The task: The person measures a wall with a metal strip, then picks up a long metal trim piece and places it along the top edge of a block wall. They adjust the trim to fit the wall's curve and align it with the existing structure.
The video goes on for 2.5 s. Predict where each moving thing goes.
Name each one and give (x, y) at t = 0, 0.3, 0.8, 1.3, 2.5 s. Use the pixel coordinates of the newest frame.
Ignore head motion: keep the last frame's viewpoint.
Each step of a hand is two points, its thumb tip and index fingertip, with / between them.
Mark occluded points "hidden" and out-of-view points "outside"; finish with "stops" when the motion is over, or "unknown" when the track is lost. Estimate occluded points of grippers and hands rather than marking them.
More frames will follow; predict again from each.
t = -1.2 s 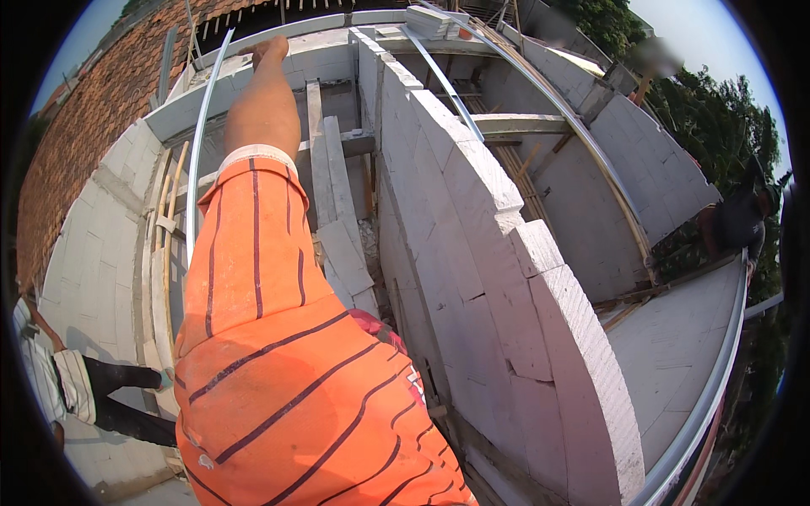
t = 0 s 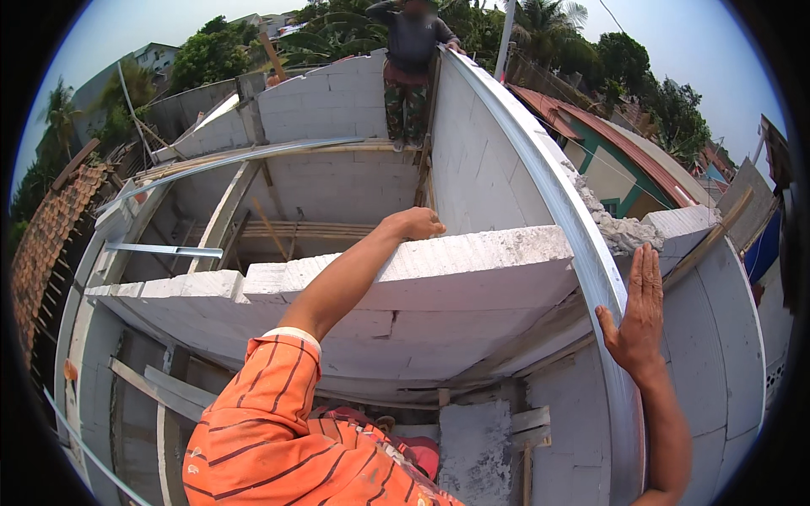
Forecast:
right hand: (605, 311)/(633, 255) (595, 324)/(620, 269) (589, 325)/(613, 268) (585, 317)/(619, 251) (585, 328)/(593, 277)

